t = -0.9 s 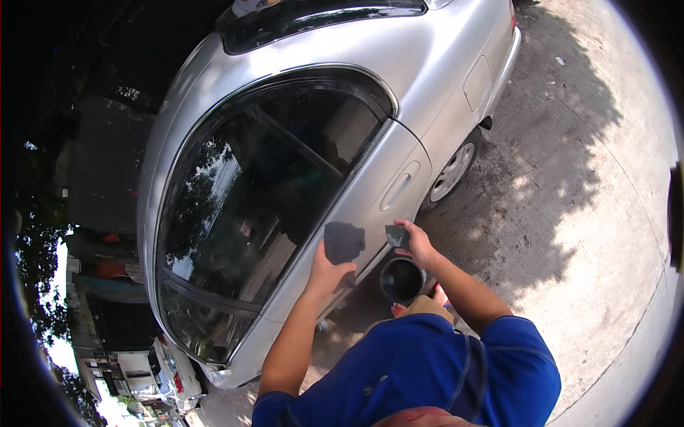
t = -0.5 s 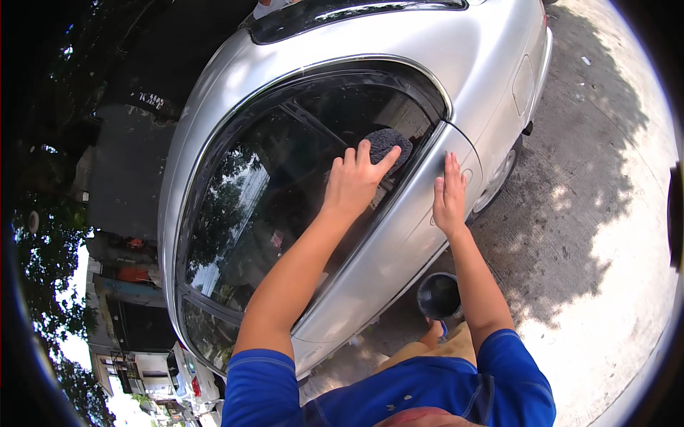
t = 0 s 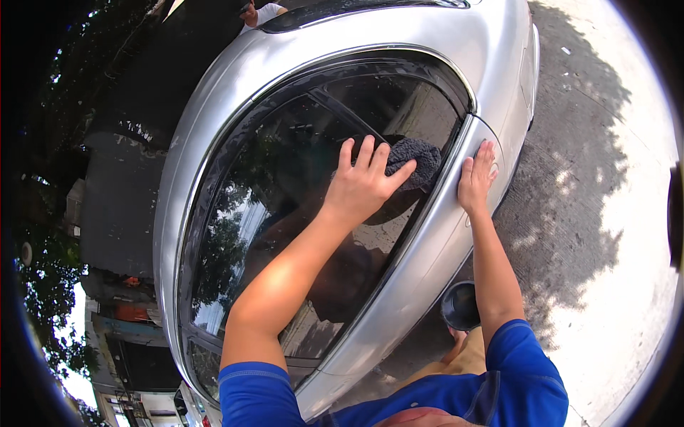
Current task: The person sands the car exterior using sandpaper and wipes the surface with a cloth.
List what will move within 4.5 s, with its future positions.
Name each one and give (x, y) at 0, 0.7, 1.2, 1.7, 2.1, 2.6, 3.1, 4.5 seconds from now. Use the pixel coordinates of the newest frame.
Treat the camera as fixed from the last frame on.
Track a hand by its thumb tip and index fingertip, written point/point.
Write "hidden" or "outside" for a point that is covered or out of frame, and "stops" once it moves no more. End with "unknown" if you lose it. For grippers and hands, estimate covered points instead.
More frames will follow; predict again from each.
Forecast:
dark gray microfiber cloth: (413, 163) (384, 161) (422, 226) (432, 209) (435, 201) (430, 192) (437, 193) (438, 197)
small sandpaper piece: hidden (423, 276) (466, 228) (428, 258) (460, 217) (454, 241) (472, 232) (459, 232)
left hand: (387, 177)/(410, 165) (351, 168)/(387, 154) (413, 252)/(422, 232) (435, 219)/(432, 210) (438, 209)/(428, 198) (434, 200)/(425, 189) (439, 206)/(429, 193) (444, 209)/(434, 197)
right hand: (459, 170)/(478, 152) (409, 281)/(431, 261) (439, 248)/(457, 235) (413, 268)/(433, 249) (434, 246)/(452, 228) (445, 252)/(457, 241) (457, 246)/(466, 237) (450, 240)/(461, 232)

